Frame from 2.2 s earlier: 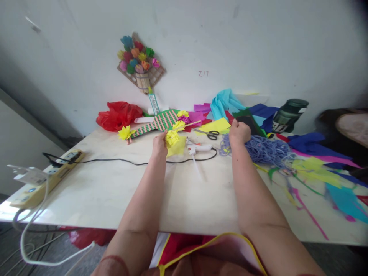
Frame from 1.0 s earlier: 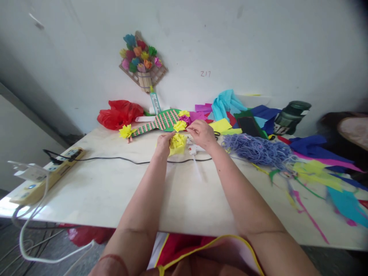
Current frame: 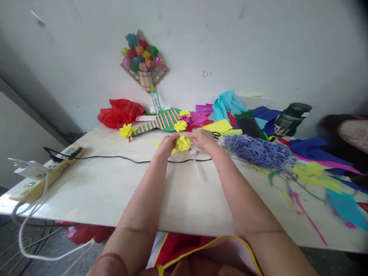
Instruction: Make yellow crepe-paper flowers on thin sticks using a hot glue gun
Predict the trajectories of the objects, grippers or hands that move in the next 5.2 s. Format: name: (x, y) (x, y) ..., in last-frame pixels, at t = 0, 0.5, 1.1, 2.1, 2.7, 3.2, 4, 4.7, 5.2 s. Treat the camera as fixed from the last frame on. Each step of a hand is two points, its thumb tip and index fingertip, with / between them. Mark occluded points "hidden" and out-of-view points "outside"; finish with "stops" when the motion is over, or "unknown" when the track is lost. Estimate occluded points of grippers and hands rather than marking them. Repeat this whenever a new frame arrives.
thin wooden stick: (185, 133) (185, 134) (185, 133) (183, 134) (182, 133) (183, 132) (190, 133) (192, 133) (196, 134)
left hand: (181, 134)/(180, 137) (181, 132)/(179, 137) (181, 134)/(179, 138) (181, 141)/(183, 135) (183, 140)/(181, 133) (180, 140)/(178, 133) stops
right hand: (189, 137)/(184, 135) (189, 137)/(184, 137) (189, 137)/(185, 134) (191, 137)/(184, 134) (193, 135)/(185, 130) (191, 136)/(189, 134) (198, 133)/(198, 137) (201, 133)/(204, 138) (206, 135)/(211, 138)

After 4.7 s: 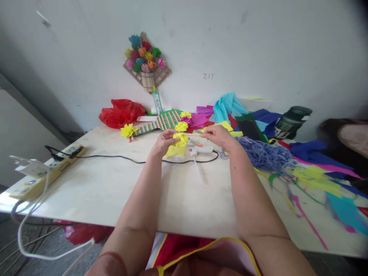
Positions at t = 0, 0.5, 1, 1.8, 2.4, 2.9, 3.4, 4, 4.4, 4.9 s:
thin wooden stick: (193, 134) (197, 135) (197, 135) (199, 125) (205, 139) hidden hidden hidden hidden hidden
left hand: (179, 140)/(177, 133) (180, 140)/(177, 134) (179, 139)/(176, 133) (180, 139)/(177, 133) (179, 139)/(177, 133) (183, 142)/(181, 135) (184, 144)/(182, 137) stops
right hand: (202, 135)/(205, 139) (206, 137)/(212, 140) (207, 137)/(212, 140) (203, 129)/(204, 135) (214, 140)/(213, 141) (191, 132)/(190, 134) (189, 137)/(186, 137) (189, 136)/(186, 137) (191, 135)/(187, 135) (191, 137)/(188, 139)

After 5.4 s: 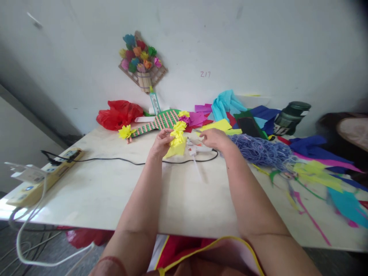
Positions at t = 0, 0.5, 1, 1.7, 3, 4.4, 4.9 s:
white hot glue gun: (197, 149) (194, 149) (207, 123) (205, 126) (199, 129) (196, 148) (199, 151)
right hand: (204, 141)/(198, 137) (198, 152)/(196, 145) (204, 132)/(206, 133) (199, 138)/(202, 135) (194, 140)/(194, 135) (198, 154)/(197, 145) (204, 139)/(201, 136)

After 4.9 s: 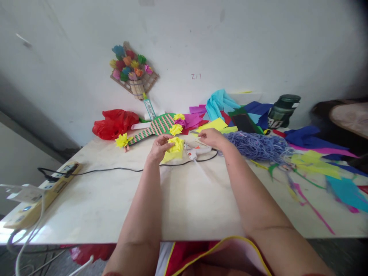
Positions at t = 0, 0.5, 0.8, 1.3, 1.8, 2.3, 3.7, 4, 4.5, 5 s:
thin wooden stick: (202, 143) (199, 139) (197, 136) (193, 131) (185, 136) stops
right hand: (201, 140)/(198, 138) (211, 145)/(208, 146) (214, 147)/(210, 148) (203, 131)/(203, 136) (200, 134)/(200, 135) stops

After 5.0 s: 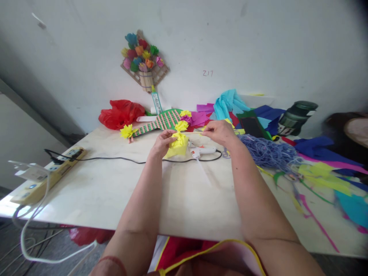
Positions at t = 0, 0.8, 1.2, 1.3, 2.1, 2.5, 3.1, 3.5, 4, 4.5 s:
yellow crepe-paper flower: (179, 140) (179, 140) (179, 140) (179, 140) (179, 140) (183, 143) (183, 146) (178, 146) stops
thin wooden stick: (193, 132) (193, 132) (193, 132) (193, 132) (205, 138) hidden hidden hidden hidden hidden
left hand: (177, 139)/(175, 133) (177, 139)/(174, 132) (177, 138)/(174, 132) (177, 138)/(174, 132) (178, 139)/(175, 133) (183, 141)/(180, 134) (184, 148)/(183, 139) (178, 147)/(177, 140) (181, 149)/(179, 141) (181, 149)/(179, 142)
right hand: (204, 133)/(204, 134) (204, 132)/(204, 134) (204, 132)/(205, 134) (204, 132)/(205, 135) (213, 140)/(214, 141) (205, 131)/(204, 133) (185, 136)/(185, 139) (181, 137)/(180, 139) (181, 140)/(182, 140) (181, 142)/(183, 142)

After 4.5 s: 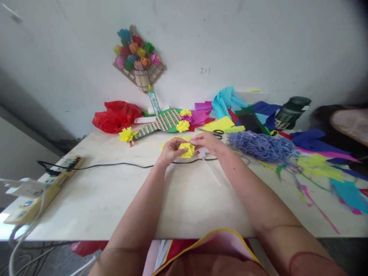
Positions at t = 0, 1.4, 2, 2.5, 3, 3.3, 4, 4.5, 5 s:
yellow crepe-paper flower: (187, 150) (186, 147) (183, 145) (182, 144) (184, 143) (185, 146) (183, 142) (187, 146) (188, 146)
left hand: (189, 150)/(185, 143) (188, 148)/(184, 138) (182, 142)/(178, 136) (181, 141)/(176, 135) (178, 136)/(178, 135) (183, 144)/(180, 138) (181, 142)/(180, 137) (188, 148)/(186, 139) (189, 149)/(187, 144)
right hand: (188, 143)/(190, 143) (189, 143)/(188, 142) (189, 139)/(188, 138) (185, 144)/(185, 136) (188, 145)/(186, 135) (192, 147)/(186, 134) (190, 144)/(188, 140) (193, 142)/(191, 141) (192, 140)/(192, 139)

